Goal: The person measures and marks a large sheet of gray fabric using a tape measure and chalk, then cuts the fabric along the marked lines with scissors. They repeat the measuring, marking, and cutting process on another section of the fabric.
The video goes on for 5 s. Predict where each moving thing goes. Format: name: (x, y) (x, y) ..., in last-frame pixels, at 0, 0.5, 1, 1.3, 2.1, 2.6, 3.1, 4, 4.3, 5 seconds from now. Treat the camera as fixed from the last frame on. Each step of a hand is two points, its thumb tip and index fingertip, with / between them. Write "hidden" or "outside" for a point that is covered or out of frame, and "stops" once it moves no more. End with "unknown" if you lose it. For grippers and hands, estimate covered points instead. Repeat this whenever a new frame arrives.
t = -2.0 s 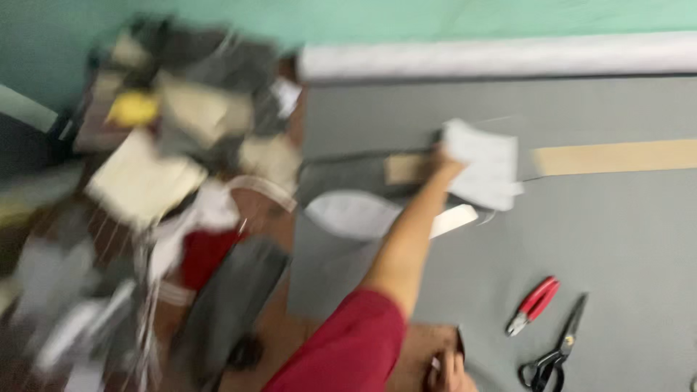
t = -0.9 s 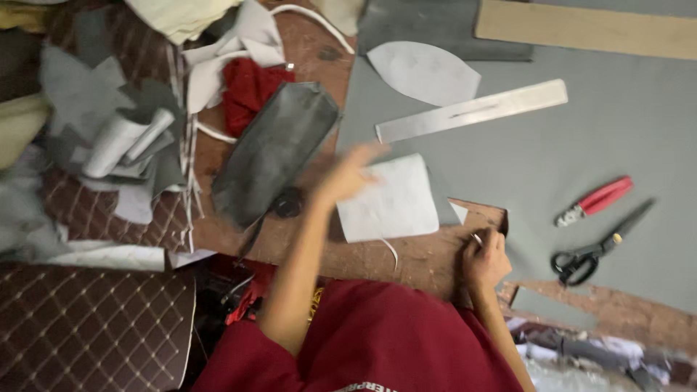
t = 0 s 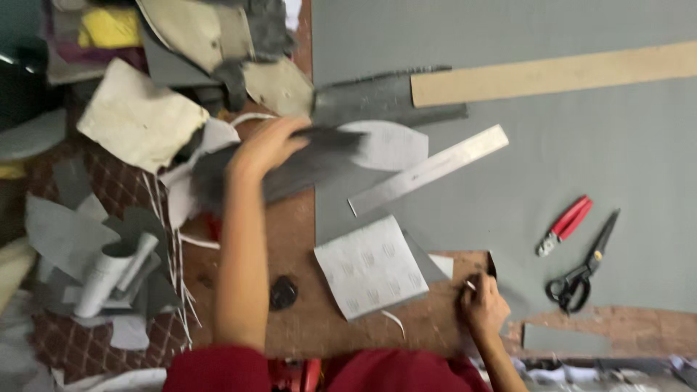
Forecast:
stack of white-backed gray fabric pieces: (372, 268) (372, 268) (372, 268) (372, 268) (385, 312) (490, 333) outside outside hidden hidden
dark gray leather panel: (281, 166) (327, 134) (191, 31) hidden hidden hidden hidden hidden hidden hidden
dark gray leather panel with ragged edge: (381, 100) (398, 94) hidden hidden hidden hidden hidden hidden hidden hidden
white leaf-shaped pattern piece: (389, 146) (389, 146) (389, 146) (389, 132) (376, 126) (376, 126) (376, 126) hidden hidden hidden
white chalk pencil: (470, 285) (470, 289) (468, 294) (459, 278) hidden hidden outside outside outside (695, 279)
left hand: (303, 147)/(306, 128) (356, 109)/(360, 83) unknown
right hand: (470, 286)/(477, 278) (471, 285)/(477, 276) (464, 291)/(473, 279) (449, 280)/(461, 267) (419, 304)/(421, 284) (528, 312)/(536, 286) outside outside outside (694, 288)/(696, 267)

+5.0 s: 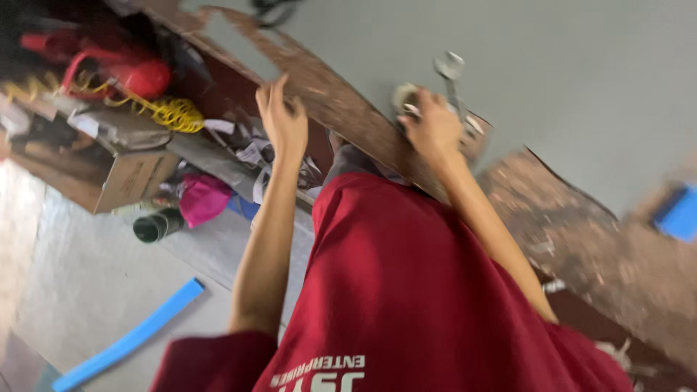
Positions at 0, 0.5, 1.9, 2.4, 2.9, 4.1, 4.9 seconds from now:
white leaf-shaped pattern piece: hidden hidden hidden hidden outside (266, 9) (262, 5)
black-handled scissors: (274, 11) (327, 0) outside outside hidden hidden hidden
white chalk pencil: (412, 110) (422, 19) (428, 3) outside outside (318, 37) (314, 40)
round cream disc with metal hub: (408, 100) (424, 23) (441, 8) (439, 5) outside hidden hidden
left hand: (296, 101)/(286, 77) (324, 34)/(331, 6) unknown
right hand: (405, 119)/(421, 99) (427, 30)/(439, 30) (437, 28)/(455, 15) (436, 28)/(458, 11) (362, 17)/outside (326, 50)/(332, 65) (322, 54)/(329, 71)

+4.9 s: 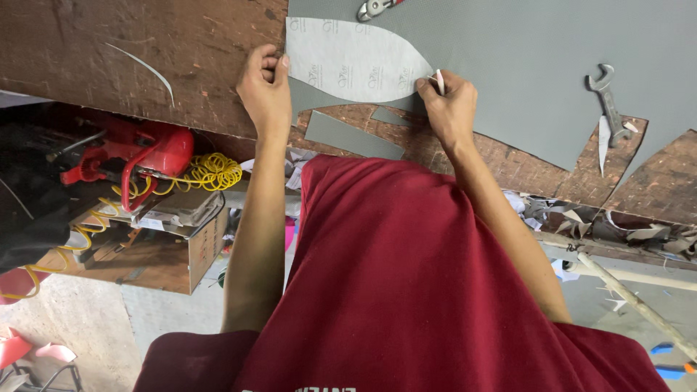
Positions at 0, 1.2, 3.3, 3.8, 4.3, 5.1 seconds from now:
white chalk pencil: (440, 82) (614, 101) hidden outside stops
steel open-end wrench: (608, 105) (603, 99) (357, 65) stops
left hand: (285, 56)/(272, 45) (306, 141)/(304, 129) (373, 232)/(361, 208) (356, 130)/(335, 114) (332, 97)/(333, 90) (346, 100)/(350, 96)
right hand: (422, 81)/(432, 94) (594, 104)/(606, 99) unknown

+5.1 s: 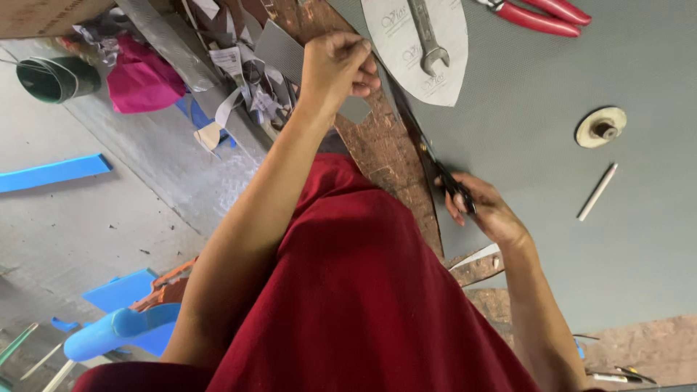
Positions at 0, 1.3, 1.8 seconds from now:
black-handled scissors: (438, 166) (423, 137) (405, 129)
right hand: (453, 196)/(440, 187) (433, 170)/(422, 149) (410, 163)/(402, 147)

